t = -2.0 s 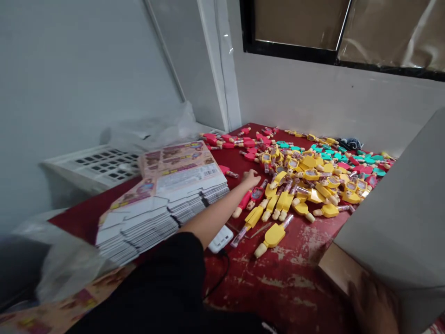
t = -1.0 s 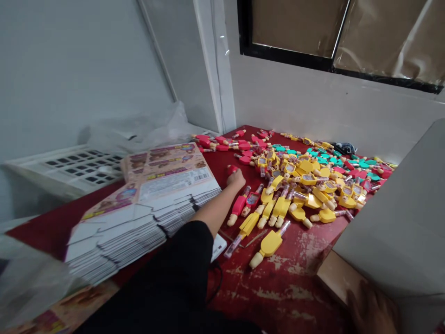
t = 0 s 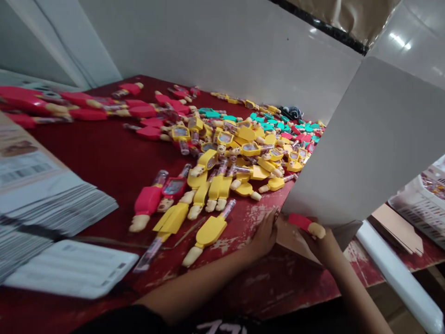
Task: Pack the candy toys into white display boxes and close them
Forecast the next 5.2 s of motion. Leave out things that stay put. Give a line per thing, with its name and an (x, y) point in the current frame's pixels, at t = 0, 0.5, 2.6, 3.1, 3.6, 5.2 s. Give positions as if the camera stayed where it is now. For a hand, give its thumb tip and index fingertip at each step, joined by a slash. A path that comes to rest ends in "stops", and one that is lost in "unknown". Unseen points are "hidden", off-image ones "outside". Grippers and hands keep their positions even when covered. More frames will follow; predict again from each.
red candy toy: (300, 222) hidden (297, 206) stops
red candy toy: (173, 187) (173, 187) (303, 247) (302, 219) (295, 217) (295, 217)
red candy toy: (147, 200) (147, 200) (147, 200) (147, 200) (129, 204) (288, 228)
left hand: (275, 226)/(279, 209) (287, 213)/(285, 192) (282, 234)/(278, 211) (272, 232)/(275, 219) (174, 210)/(165, 192) (284, 229)/(289, 215)

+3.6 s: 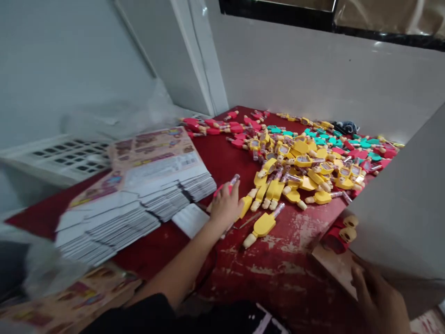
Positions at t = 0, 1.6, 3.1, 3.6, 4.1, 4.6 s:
red candy toy: (224, 190) (334, 247) (347, 257) stops
yellow candy toy: (264, 225) (264, 225) (424, 309) (375, 249) (367, 232) (365, 241)
yellow candy toy: (245, 205) (245, 205) (294, 231) (310, 255) (334, 273) outside
left hand: (245, 201)/(242, 186) (328, 247)/(334, 234) (285, 228)/(286, 211) (317, 258)/(310, 247) (334, 264)/(332, 258) (373, 325)/(380, 291)
right hand: (348, 269)/(348, 258) (327, 252)/(333, 251) outside (383, 243)/(382, 249) (366, 223)/(371, 224) outside

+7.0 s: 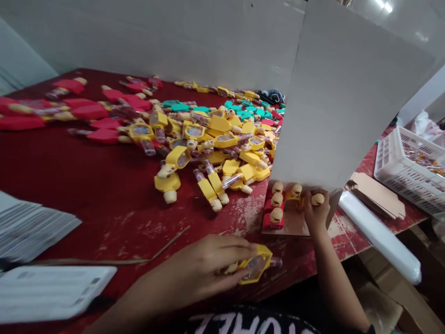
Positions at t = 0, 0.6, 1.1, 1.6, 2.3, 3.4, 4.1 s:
yellow candy toy: (253, 263) (302, 261) (310, 244) (317, 228) (285, 209) (297, 208) (297, 208)
yellow candy toy: (207, 190) (207, 190) hidden hidden hidden hidden (346, 221)
left hand: (248, 265)/(263, 258) (292, 265)/(292, 276) unknown
right hand: (310, 193)/(315, 193) (328, 207)/(330, 191) (290, 241)/(311, 203) (320, 224)/(327, 226) (280, 202)/(285, 199) (288, 256)/(292, 250) (350, 216)/(352, 220)

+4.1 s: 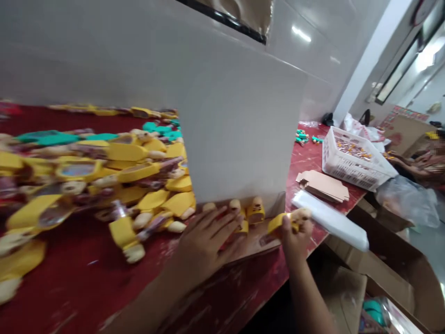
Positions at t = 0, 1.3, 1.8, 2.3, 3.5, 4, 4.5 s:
yellow candy toy: (282, 225) (257, 226) stops
yellow candy toy: (40, 213) hidden hidden (254, 277) (241, 239) (237, 240) (237, 240)
yellow candy toy: (124, 232) (124, 232) (124, 232) (124, 232) hidden hidden (275, 245)
right hand: (288, 218)/(292, 221) (251, 228)/(255, 218) (189, 295)/(184, 276) (255, 289)/(245, 255) (246, 230)/(254, 217) (184, 300)/(216, 248) (301, 247)/(296, 244)

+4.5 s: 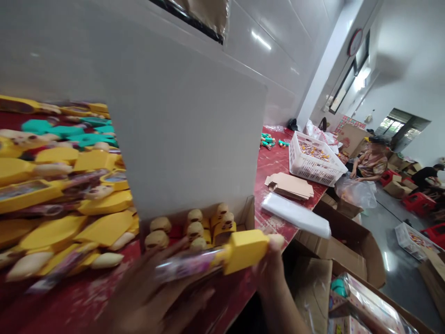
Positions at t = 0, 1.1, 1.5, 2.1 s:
yellow candy toy: (243, 251) (243, 249) (242, 246) (220, 256)
right hand: (268, 244)/(264, 244) (269, 236)/(267, 233) (251, 240)/(254, 231) (243, 245)/(246, 246)

